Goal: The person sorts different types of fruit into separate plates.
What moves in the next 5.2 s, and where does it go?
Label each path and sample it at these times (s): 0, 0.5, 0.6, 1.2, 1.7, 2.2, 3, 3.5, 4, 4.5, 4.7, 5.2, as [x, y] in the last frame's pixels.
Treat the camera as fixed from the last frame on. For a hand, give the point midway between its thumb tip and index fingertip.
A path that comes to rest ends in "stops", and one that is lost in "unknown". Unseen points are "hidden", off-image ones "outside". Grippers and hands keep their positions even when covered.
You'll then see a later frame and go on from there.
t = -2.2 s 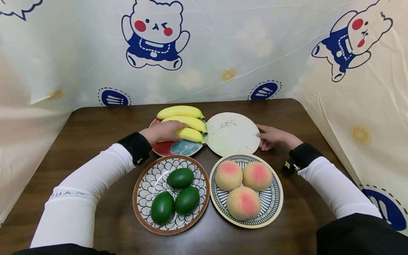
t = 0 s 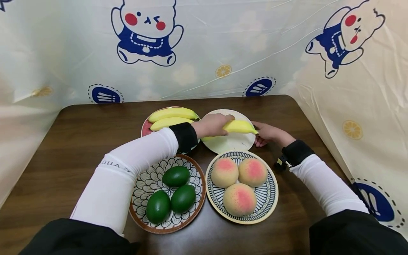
yellow banana: [231, 127] [233, 135] [233, 137] [232, 140] stops
yellow banana: [172, 123] [172, 123] [172, 123] [172, 123] [172, 123] [172, 123] [182, 129] [189, 112] [216, 104] [225, 108] [229, 114] [230, 126]
left hand: [230, 127] [232, 136] [233, 137] [233, 139] [197, 111] [177, 124] [179, 128] [187, 116] [213, 108] [225, 111] [229, 116] [232, 124]

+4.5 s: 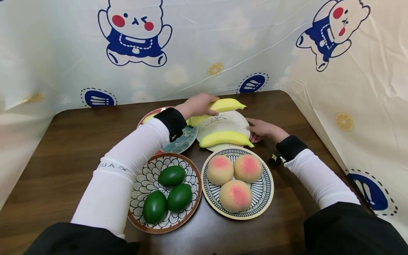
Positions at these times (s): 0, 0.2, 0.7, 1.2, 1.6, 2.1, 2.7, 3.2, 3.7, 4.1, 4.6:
yellow banana: [215, 106] [221, 112] [223, 124] [224, 126] stops
yellow banana: [154, 118] [154, 118] [154, 118] [154, 118] [154, 118] [154, 118] [154, 118] [170, 121] [172, 121] [181, 106] [217, 108]
left hand: [218, 109] [222, 114] [225, 122] [226, 124] [225, 124] [189, 98] [166, 119] [167, 121] [167, 122] [178, 110] [214, 108]

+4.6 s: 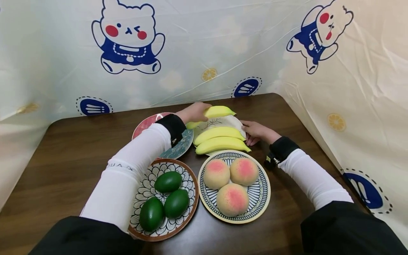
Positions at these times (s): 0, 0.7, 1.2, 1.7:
yellow banana: [210, 112] [218, 120] stops
left hand: [209, 112] [218, 119] [217, 119] unknown

